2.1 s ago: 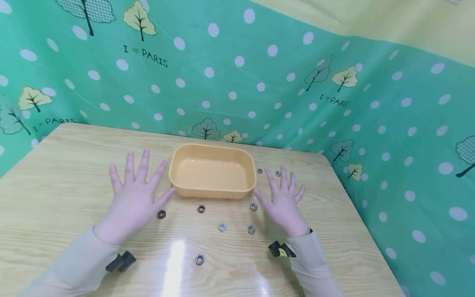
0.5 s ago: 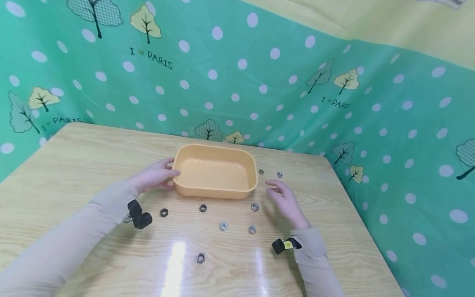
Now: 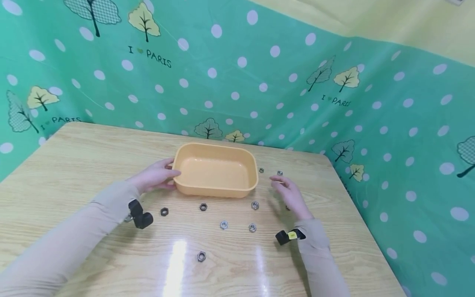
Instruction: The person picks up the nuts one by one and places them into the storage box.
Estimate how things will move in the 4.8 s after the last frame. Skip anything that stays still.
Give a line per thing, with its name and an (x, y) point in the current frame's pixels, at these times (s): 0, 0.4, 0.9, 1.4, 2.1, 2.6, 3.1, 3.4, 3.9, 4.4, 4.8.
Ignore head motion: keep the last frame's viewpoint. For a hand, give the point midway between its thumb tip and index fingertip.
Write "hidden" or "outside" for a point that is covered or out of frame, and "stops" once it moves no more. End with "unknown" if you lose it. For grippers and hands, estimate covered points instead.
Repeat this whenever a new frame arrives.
small dark metal hex nut: (261, 170) (261, 170) (261, 170) (261, 170) (262, 170) (262, 169) (261, 170) (260, 170) (262, 166) (260, 158) (254, 156)
right hand: (270, 180) (274, 168) (265, 164) (262, 166) (258, 170) (258, 171) (258, 173) (258, 172) (261, 169) (259, 160) (252, 158)

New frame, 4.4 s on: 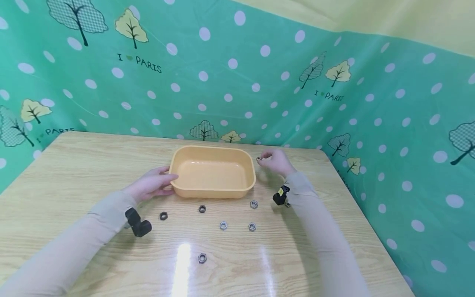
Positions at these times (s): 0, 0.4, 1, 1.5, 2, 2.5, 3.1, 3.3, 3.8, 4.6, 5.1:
small dark metal hex nut: (258, 158) (252, 157) (239, 161) (234, 163) (235, 166) (229, 183) stops
right hand: (257, 161) (250, 159) (235, 163) (231, 164) (231, 165) (232, 167) (236, 166) (242, 166) (254, 166) (279, 176) (286, 183)

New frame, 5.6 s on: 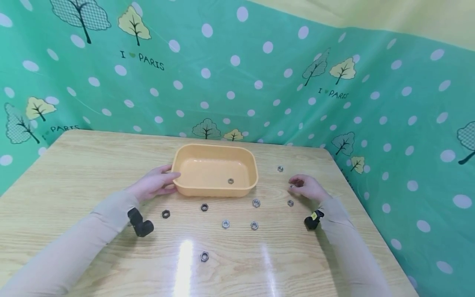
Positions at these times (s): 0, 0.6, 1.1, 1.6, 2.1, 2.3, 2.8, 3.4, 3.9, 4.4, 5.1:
small silver hex nut: (291, 186) (291, 186) (292, 186) (293, 186) (294, 183) (294, 183) (293, 180) (291, 173) (285, 169) (275, 166) (258, 164)
right hand: (287, 186) (288, 188) (288, 188) (289, 188) (290, 186) (290, 185) (290, 181) (288, 175) (282, 171) (272, 168) (254, 165)

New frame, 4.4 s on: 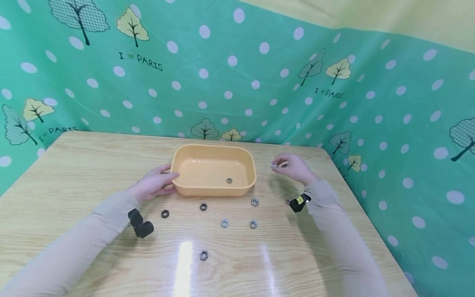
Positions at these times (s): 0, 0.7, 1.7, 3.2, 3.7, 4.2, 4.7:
small silver hex nut: (273, 165) (256, 163) (242, 166) (239, 181) stops
right hand: (270, 167) (252, 165) (237, 169) (242, 169) (257, 166) (275, 172) (282, 187)

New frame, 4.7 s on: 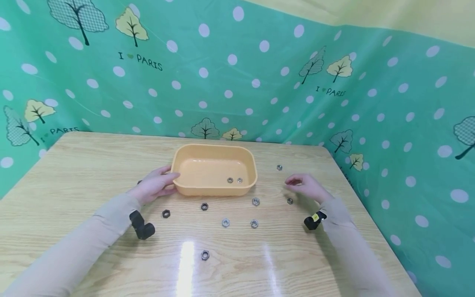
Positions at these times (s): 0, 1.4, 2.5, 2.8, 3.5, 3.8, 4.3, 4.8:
small gray metal hex nut: (290, 200) (290, 200) (291, 196) (291, 193) (287, 187) (284, 184) (276, 178) (266, 173)
right hand: (283, 186) (287, 203) (288, 199) (287, 197) (284, 189) (281, 187) (275, 181) (262, 175)

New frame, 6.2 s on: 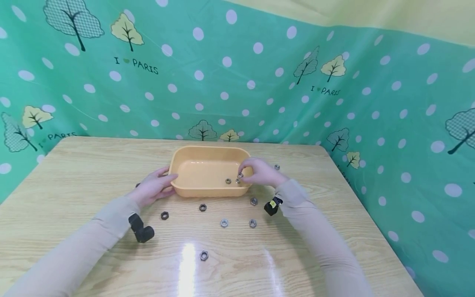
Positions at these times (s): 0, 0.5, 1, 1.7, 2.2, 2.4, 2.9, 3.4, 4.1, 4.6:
right hand: (236, 179) (236, 177) (239, 174) (252, 174) (263, 175) (268, 173) (277, 169) (279, 169) (277, 170) (275, 170)

